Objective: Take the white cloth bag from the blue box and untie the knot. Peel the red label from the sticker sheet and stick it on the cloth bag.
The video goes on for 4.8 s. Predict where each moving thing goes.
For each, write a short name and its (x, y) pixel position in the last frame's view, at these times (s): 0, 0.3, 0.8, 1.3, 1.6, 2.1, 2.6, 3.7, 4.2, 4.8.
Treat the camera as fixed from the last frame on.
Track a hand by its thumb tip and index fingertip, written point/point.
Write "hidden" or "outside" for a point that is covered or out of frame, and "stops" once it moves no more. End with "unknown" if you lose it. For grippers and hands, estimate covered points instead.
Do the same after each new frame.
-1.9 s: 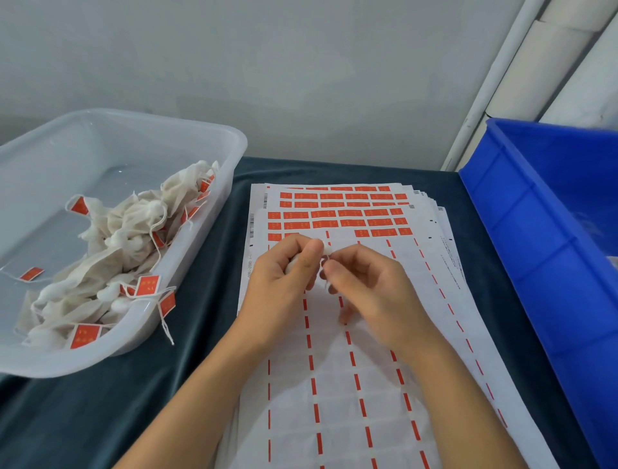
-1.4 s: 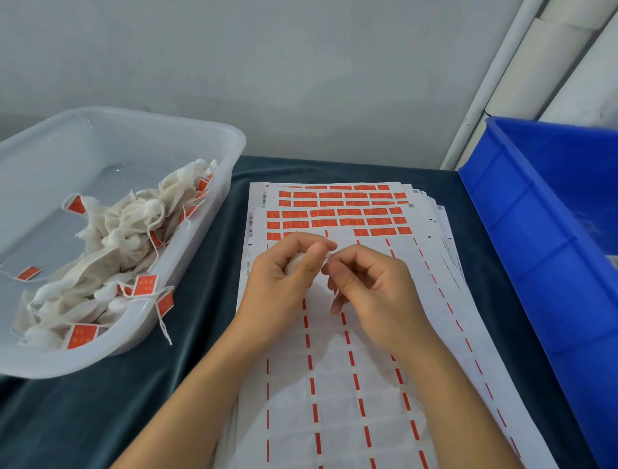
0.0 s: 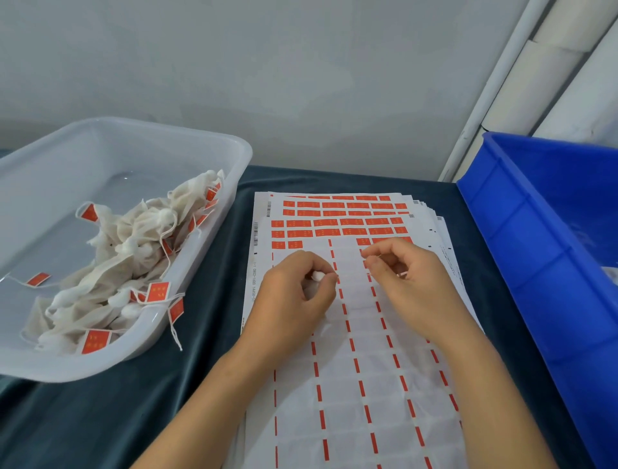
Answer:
small knotted white cloth bag: (312, 283) (313, 283) (312, 283) (312, 283) (311, 283) (310, 283) (311, 282) (312, 282) (313, 282) (310, 312)
left hand: (332, 272)/(336, 276) (338, 272)/(338, 276) (337, 270)/(337, 276) (336, 270)/(337, 276) (336, 268)/(336, 275) (336, 269)/(335, 275) (338, 268)/(335, 275) (337, 269)/(336, 277) (339, 271)/(339, 278) (287, 248)/(297, 246)
right hand: (369, 255)/(365, 253) (368, 232)/(378, 231) (349, 231)/(370, 236) (355, 226)/(366, 236) (360, 225)/(363, 244) (361, 224)/(369, 237) (362, 233)/(376, 231) (370, 235)/(371, 236) (349, 233)/(356, 228) (293, 248)/(299, 232)

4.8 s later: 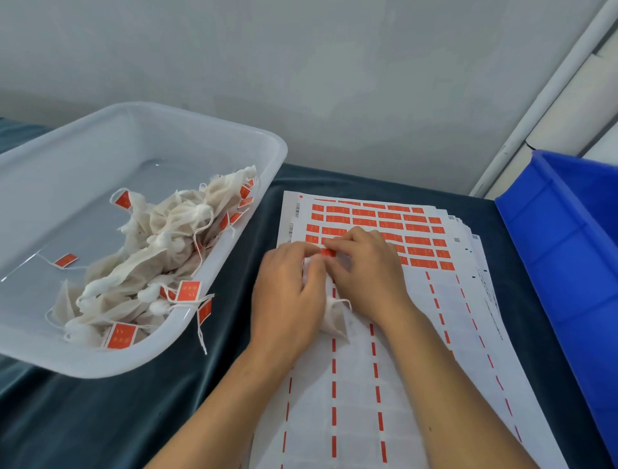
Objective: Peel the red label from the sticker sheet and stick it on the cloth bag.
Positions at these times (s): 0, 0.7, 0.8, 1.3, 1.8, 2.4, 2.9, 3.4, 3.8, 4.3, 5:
red sticker label: (324, 252) (324, 252) (324, 252) (348, 249) hidden hidden (354, 241) (349, 240) (348, 237) (357, 240) (368, 245)
left hand: (320, 256)/(329, 255) (351, 249)/(322, 242) (349, 249)/(324, 245) (344, 239)/(331, 253) (334, 240)/(331, 241) (346, 241)/(347, 236) (336, 241)/(332, 256) (334, 241)/(330, 256) (319, 216)/(317, 231) (340, 237)/(341, 240) (346, 254)/(352, 246)
right hand: (321, 254)/(328, 238) (361, 250)/(356, 230) (361, 249)/(355, 229) (355, 247)/(352, 228) (361, 249)/(356, 226) (360, 245)/(356, 224) (364, 248)/(357, 225) (362, 248)/(357, 226) (358, 246)/(354, 228) (385, 229)/(371, 230) (374, 234)/(362, 226)

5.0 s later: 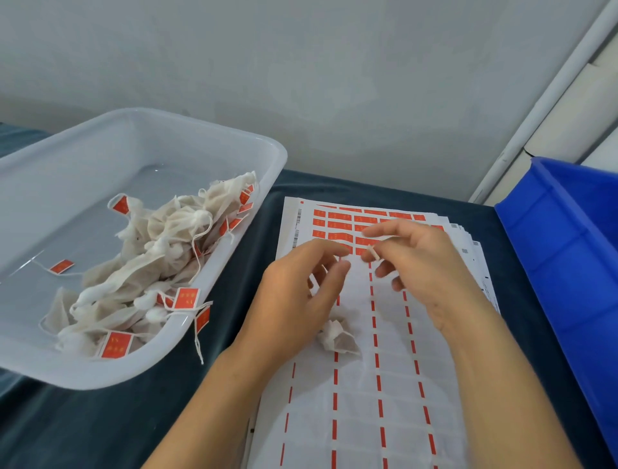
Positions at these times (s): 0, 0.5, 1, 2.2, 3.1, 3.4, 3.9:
small knotted white cloth bag: (336, 335) (336, 335) (342, 314) (342, 304) (342, 319) (345, 321) (358, 334)
red sticker label: (370, 252) (390, 378) (403, 322) (412, 310) (411, 283) (410, 273) (395, 276)
left hand: (347, 261)/(353, 253) (333, 268)/(348, 253) (374, 306)/(374, 301) (374, 296)/(377, 305) (353, 261)/(362, 270) (362, 259)/(366, 268) (379, 276)/(388, 280)
right hand: (375, 240)/(362, 233) (345, 330)/(346, 328) (370, 314)/(378, 309) (394, 301)/(400, 295) (413, 278)/(426, 262) (420, 275)/(423, 272) (408, 288)/(409, 278)

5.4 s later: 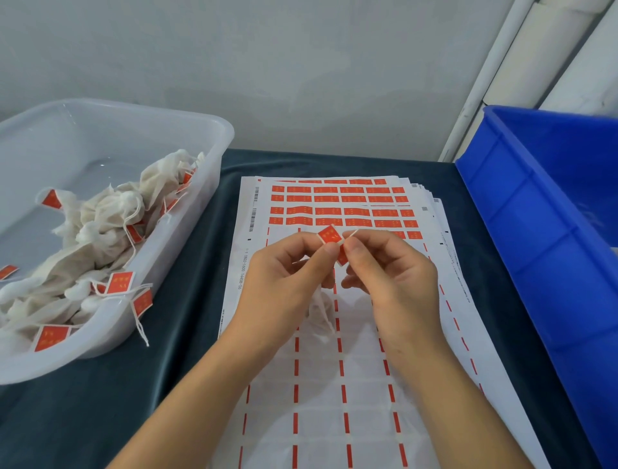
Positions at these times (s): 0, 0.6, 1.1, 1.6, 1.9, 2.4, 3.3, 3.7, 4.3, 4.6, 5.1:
small knotted white cloth bag: (320, 308) (316, 309) (317, 309) (318, 306) (321, 307) (308, 285) (294, 271) (292, 271) (291, 271) (294, 287) (299, 312)
red sticker label: (337, 243) (345, 251) (336, 248) (335, 248) (339, 246) (343, 245) (342, 256) (344, 256) (345, 262) (339, 266) (338, 267)
left hand: (336, 243)/(345, 257) (329, 259)/(348, 255) (334, 244)/(344, 257) (336, 247)/(345, 262) (340, 245)/(343, 242) (346, 260)/(331, 262) (344, 256)/(339, 243) (344, 256)/(340, 243) (343, 250)/(343, 245) (337, 250)/(342, 251) (331, 251)/(339, 260)
right hand: (350, 240)/(346, 236) (353, 242)/(345, 235) (355, 243)/(349, 236) (347, 246)/(345, 238) (351, 243)/(349, 241) (356, 242)/(351, 236) (357, 242)/(347, 245) (358, 241)/(349, 244) (353, 245)/(348, 246) (350, 246)/(344, 247) (349, 246)/(344, 250)

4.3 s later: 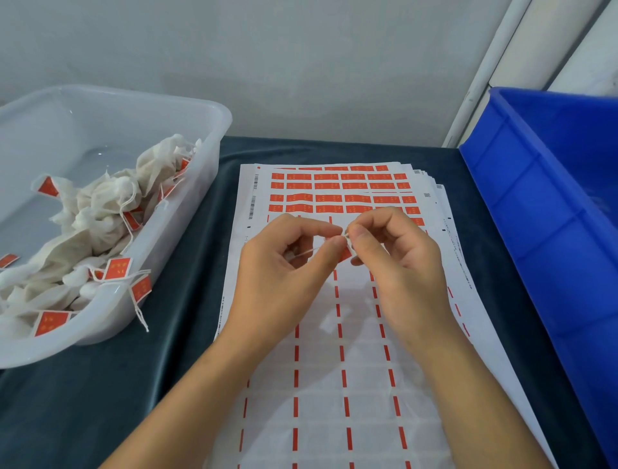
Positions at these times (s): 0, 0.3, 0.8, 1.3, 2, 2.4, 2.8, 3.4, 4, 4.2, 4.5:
small knotted white cloth bag: (291, 256) (294, 273) (298, 298) (298, 300) (298, 300) (298, 300) (299, 299) (302, 299) (297, 304) (299, 306) (293, 302)
red sticker label: (345, 248) (339, 252) (338, 252) (338, 254) (338, 255) (337, 255) (334, 253) (338, 254) (344, 254) (345, 257) (340, 259)
left hand: (343, 235)/(343, 230) (337, 235)/(342, 236) (331, 237)/(339, 246) (330, 236)/(340, 247) (331, 236)/(340, 247) (331, 237)/(339, 249) (327, 234)/(334, 245) (325, 242)/(332, 251) (330, 241)/(338, 243) (334, 243)/(338, 250) (334, 243)/(336, 251)
right hand: (353, 230)/(348, 231) (350, 231)/(344, 233) (349, 232)/(344, 235) (349, 232)/(344, 235) (349, 231)/(342, 236) (350, 231)/(342, 236) (337, 247)/(341, 227) (344, 240)/(337, 244) (351, 235)/(341, 244) (348, 237)/(339, 247) (342, 242)/(338, 249)

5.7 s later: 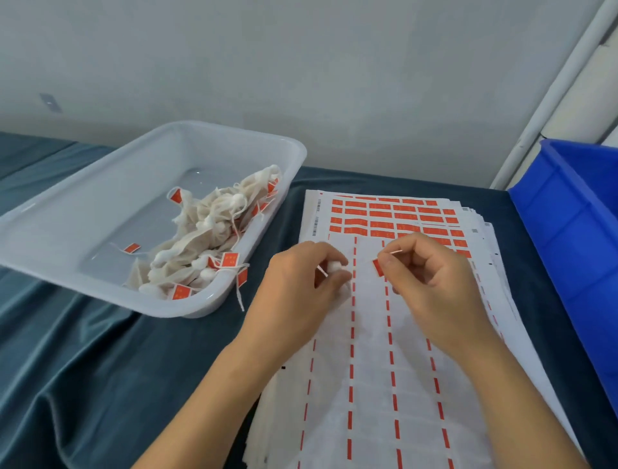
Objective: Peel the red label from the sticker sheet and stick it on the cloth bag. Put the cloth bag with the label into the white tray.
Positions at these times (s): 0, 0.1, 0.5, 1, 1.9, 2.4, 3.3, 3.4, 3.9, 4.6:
small knotted white cloth bag: (337, 285) (330, 277) (157, 236) hidden hidden hidden hidden hidden hidden hidden
red sticker label: (380, 267) (367, 263) (203, 236) hidden hidden hidden hidden hidden hidden hidden
flat white cloth bag: hidden hidden hidden hidden outside outside outside outside (583, 167) (382, 276)
left hand: (353, 267)/(353, 257) (331, 254)/(332, 242) (164, 247)/(181, 226) (206, 252)/(211, 229) (391, 309)/(402, 310) (400, 319)/(406, 303) (411, 323)/(411, 309) (410, 323)/(410, 310) (418, 301)/(412, 265) (374, 259)/(384, 261)
right hand: (380, 256)/(380, 257) (366, 254)/(366, 256) (205, 239)/(207, 241) (243, 249)/(248, 257) (395, 300)/(394, 310) (604, 197)/(578, 205) outside outside (598, 152)/(579, 133) (395, 252)/(391, 248)

